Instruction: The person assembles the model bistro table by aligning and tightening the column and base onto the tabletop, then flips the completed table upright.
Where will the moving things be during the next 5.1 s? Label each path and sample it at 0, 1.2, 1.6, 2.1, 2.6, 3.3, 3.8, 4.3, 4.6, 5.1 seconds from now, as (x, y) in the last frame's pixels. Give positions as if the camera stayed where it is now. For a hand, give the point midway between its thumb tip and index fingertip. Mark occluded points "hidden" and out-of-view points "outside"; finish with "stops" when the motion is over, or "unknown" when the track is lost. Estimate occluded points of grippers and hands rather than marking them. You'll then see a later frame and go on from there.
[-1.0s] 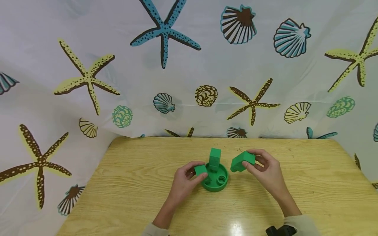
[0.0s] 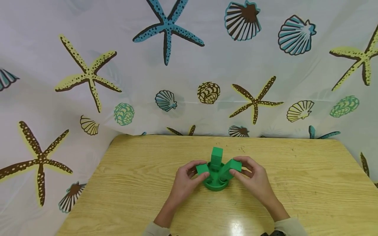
green square table leg: (230, 170) (228, 173) (227, 174) (226, 175) (225, 175) (223, 175) (221, 175) (220, 173) stops
right hand: (218, 161) (213, 164) (216, 163) (215, 165) (216, 166) (209, 167) (209, 165) (209, 164) (208, 164) (206, 162)

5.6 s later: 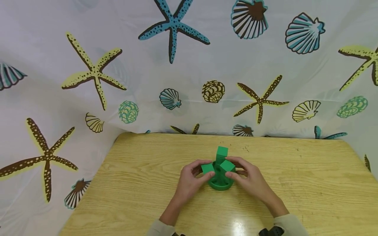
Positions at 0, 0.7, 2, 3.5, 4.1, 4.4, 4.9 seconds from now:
right hand: (212, 160) (218, 160) (223, 162) (218, 167) (217, 167) (217, 168) (216, 170)

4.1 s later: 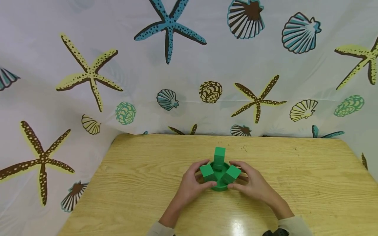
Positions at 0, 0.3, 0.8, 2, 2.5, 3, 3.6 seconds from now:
green round tabletop with two attached legs: (219, 177) (219, 177) (219, 177) (221, 159) (219, 161) (221, 163) (220, 165)
green square table leg: (230, 174) (231, 174) (231, 175) (233, 144) (233, 147) hidden hidden
left hand: (200, 165) (200, 168) (200, 169) (198, 156) stops
right hand: (215, 168) (215, 169) (214, 171) (220, 157) (221, 155) (219, 155) (218, 158)

